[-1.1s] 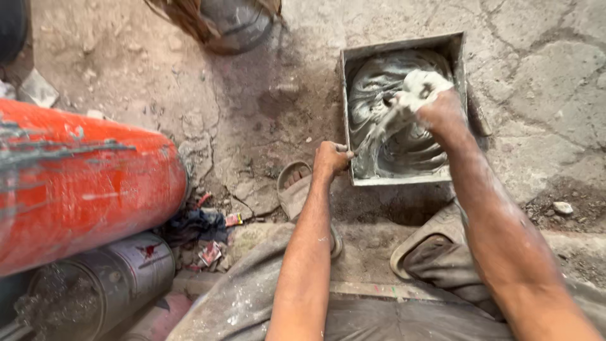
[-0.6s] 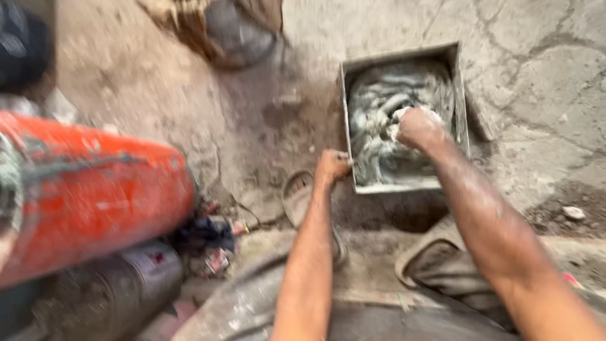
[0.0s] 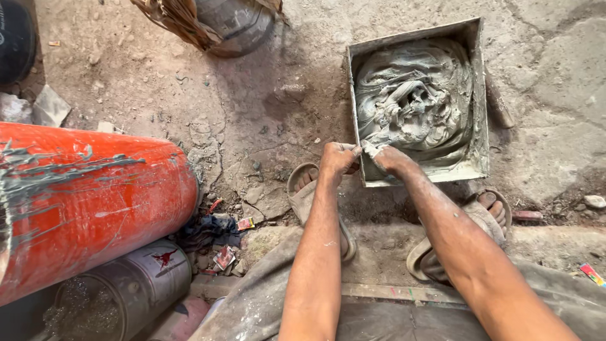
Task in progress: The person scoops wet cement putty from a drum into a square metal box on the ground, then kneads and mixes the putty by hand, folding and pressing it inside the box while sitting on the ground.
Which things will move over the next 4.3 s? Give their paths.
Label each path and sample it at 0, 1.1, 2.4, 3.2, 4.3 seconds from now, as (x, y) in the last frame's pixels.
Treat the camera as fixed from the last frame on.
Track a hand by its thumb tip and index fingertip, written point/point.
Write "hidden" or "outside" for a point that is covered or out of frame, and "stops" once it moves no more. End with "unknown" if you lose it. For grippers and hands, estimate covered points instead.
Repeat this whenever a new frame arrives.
left hand: (364, 144)/(365, 147) (364, 138)/(364, 139) (369, 137)/(367, 134) (368, 137)/(367, 134) (358, 139)/(358, 140)
right hand: (354, 143)/(360, 151) (431, 109)/(442, 108) (411, 160)/(421, 156) (400, 121)/(412, 113) (400, 92)/(406, 103)

